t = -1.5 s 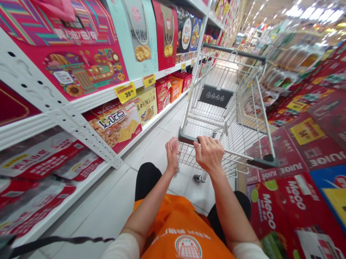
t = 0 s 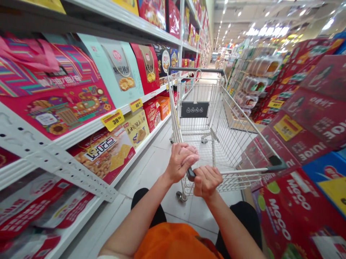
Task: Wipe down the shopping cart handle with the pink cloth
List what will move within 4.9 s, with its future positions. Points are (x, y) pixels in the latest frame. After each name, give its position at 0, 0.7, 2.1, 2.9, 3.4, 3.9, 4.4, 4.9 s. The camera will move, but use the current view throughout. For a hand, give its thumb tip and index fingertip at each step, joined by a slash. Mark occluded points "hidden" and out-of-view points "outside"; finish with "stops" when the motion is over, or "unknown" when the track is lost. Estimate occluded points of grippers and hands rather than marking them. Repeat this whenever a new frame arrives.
metal shopping cart: (211, 129) (214, 132) (213, 126) (215, 127) (210, 126) (204, 128) stops
pink cloth: (189, 153) (188, 123) (183, 133) (200, 153) (208, 160) (214, 175) (221, 185) (218, 182)
left hand: (193, 160)/(198, 157) (194, 122)/(194, 123) (187, 133)/(184, 132) (203, 155)/(202, 152) (209, 169)/(209, 167) (215, 183)/(216, 181) (225, 193)/(222, 191) (219, 190)/(216, 191)
right hand: (196, 178)/(193, 178) (230, 179)/(223, 181) (228, 172)/(224, 179) (233, 173)/(229, 179) (232, 175)/(227, 180) (235, 174)/(229, 179) (236, 176)/(230, 180) (233, 177)/(229, 181)

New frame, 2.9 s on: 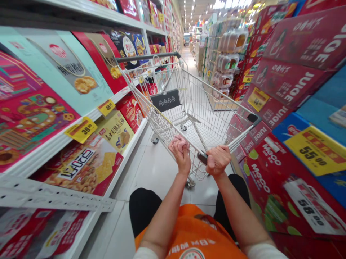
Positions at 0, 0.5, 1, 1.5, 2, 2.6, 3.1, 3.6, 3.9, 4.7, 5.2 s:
metal shopping cart: (187, 115) (181, 115) (177, 118) (177, 119) (176, 119) (177, 117) (177, 118) (178, 117) (177, 117) (182, 119) (184, 120)
pink cloth: (180, 145) (190, 148) (198, 161) (205, 168) (204, 165) (197, 169) (187, 171) (191, 159) (193, 151) (165, 121) (176, 117)
left hand: (183, 145)/(182, 142) (190, 157)/(193, 154) (200, 168)/(201, 166) (210, 174)/(207, 173) (206, 172)/(204, 174) (204, 173)/(201, 175) (195, 174)/(193, 179) unknown
right hand: (210, 156)/(208, 162) (209, 158)/(207, 163) (212, 156)/(209, 161) (213, 158)/(210, 162) (211, 160)/(209, 164) (215, 155)/(214, 160) (214, 158)/(212, 162) (216, 156)/(214, 160) (213, 157)/(212, 161) (209, 158)/(208, 163) (219, 151)/(220, 161)

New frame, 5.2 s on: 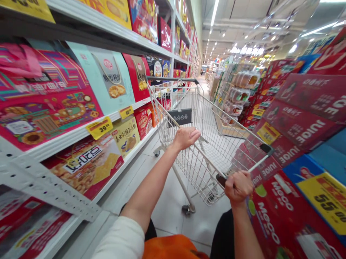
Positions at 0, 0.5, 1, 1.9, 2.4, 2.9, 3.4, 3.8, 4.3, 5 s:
metal shopping cart: (200, 138) (198, 140) (197, 143) (188, 141) (188, 138) (193, 138) (190, 140) (188, 140) (188, 141) (185, 140)
pink cloth: (192, 134) (206, 142) (171, 127) (170, 138) (202, 157) (231, 172) (160, 138) (196, 145) (181, 135) (136, 117)
left hand: (199, 134)/(193, 139) (215, 143)/(207, 144) (181, 130)/(178, 127) (175, 142)/(175, 140) (204, 161)/(208, 161) (230, 174)/(233, 172) (170, 138)/(167, 134) (197, 149)/(202, 146) (186, 137)/(184, 137) (142, 119)/(142, 118)
right hand: (231, 176)/(231, 188) (241, 168)/(244, 180) (248, 169)/(252, 180) (244, 167)/(251, 177) (244, 167)/(251, 176) (244, 166)/(250, 177) (243, 167)/(250, 177) (243, 167)/(251, 178) (227, 160)/(230, 167) (218, 156)/(222, 161)

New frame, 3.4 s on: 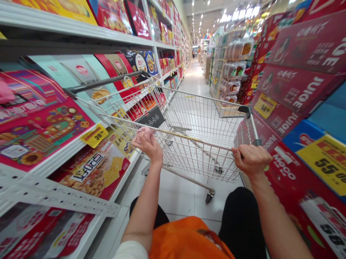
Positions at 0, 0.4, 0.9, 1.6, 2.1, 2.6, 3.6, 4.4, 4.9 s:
metal shopping cart: (176, 131) (174, 131) (173, 133) (170, 132) (171, 136) stops
pink cloth: (143, 136) (181, 135) (164, 129) (118, 120) (125, 136) (121, 137) (138, 136) (167, 139) (175, 145)
left hand: (154, 134)/(151, 131) (183, 139)/(187, 136) (169, 129)/(168, 129) (124, 120)/(125, 119) (131, 135)/(131, 135) (128, 139)/(127, 139) (144, 136)/(144, 135) (171, 141)/(172, 139) (177, 147)/(181, 145)
right hand: (232, 148)/(241, 157) (232, 148)/(241, 157) (212, 145)/(218, 150) (204, 142)/(211, 146) (211, 143)/(217, 146) (211, 144)/(217, 147) (211, 146)/(218, 148) (212, 148)/(220, 151) (224, 159)/(217, 145)

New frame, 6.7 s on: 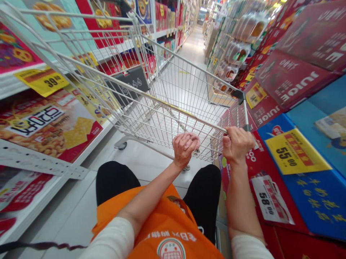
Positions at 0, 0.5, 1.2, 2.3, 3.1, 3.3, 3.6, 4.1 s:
pink cloth: (189, 141) (187, 147) (212, 133) (202, 152) (187, 156) (193, 140) (188, 143) (181, 136)
left hand: (192, 144)/(197, 142) (190, 150)/(193, 149) (214, 141)/(221, 138) (205, 157)/(209, 157) (191, 159)/(194, 160) (199, 145)/(202, 145) (194, 146)/(199, 145) (186, 139)/(191, 138)
right hand: (223, 137)/(221, 132) (222, 137)/(220, 132) (254, 147)/(233, 121) (260, 145)/(233, 123) (222, 148)/(214, 125) (224, 145)/(214, 121) (225, 143)/(213, 119) (215, 135)/(202, 115)

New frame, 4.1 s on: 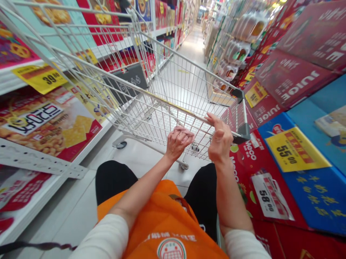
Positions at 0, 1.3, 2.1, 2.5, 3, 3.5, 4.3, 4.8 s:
metal shopping cart: (159, 95) (150, 102) (149, 102) (144, 96) (145, 98) (144, 102) (137, 102) (140, 103)
pink cloth: (183, 135) (174, 136) (170, 149) (153, 125) (134, 100) (136, 115) (150, 116) (147, 129)
left hand: (188, 138)/(193, 137) (176, 142)/(179, 141) (174, 152)/(177, 150) (158, 130)/(162, 127) (142, 107)/(145, 103) (140, 117)/(145, 115) (156, 123)/(158, 119) (152, 131)/(155, 130)
right hand: (219, 133)/(205, 114) (194, 132)/(183, 113) (192, 133)/(183, 115) (178, 119)/(173, 104) (168, 115)/(163, 104) (166, 113)/(160, 103) (153, 111)/(146, 99) (148, 125)/(145, 108)

